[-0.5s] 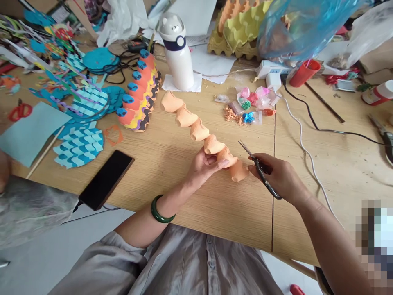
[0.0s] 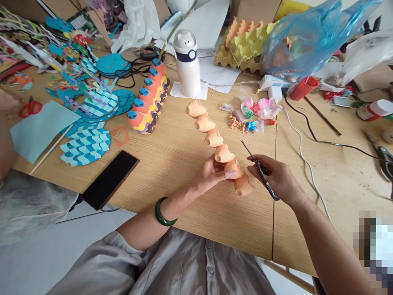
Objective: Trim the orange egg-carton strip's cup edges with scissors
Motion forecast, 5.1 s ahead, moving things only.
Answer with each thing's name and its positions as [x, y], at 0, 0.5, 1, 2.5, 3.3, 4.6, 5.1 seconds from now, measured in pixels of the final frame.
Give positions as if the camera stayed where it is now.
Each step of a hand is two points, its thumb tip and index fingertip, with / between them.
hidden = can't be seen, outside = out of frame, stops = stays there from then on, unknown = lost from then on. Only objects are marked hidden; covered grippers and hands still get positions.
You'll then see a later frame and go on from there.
orange egg-carton strip: [219, 146] [219, 145] [210, 142] [204, 136] [212, 136] [213, 150] [212, 154]
black-handled scissors: [258, 166] [263, 165] [253, 174] [253, 170] [259, 167] [232, 156] [228, 158]
left hand: [236, 171]/[232, 160] [234, 166]/[229, 159] [225, 157]/[219, 154] [219, 150]/[211, 151] [211, 145]/[213, 147] [214, 152]/[222, 153] [219, 154]/[219, 142]
right hand: [248, 167]/[248, 162] [252, 163]/[250, 166] [238, 180]/[239, 169] [250, 159]/[241, 166] [239, 169]/[246, 159] [233, 161]/[232, 150] [230, 160]/[225, 147]

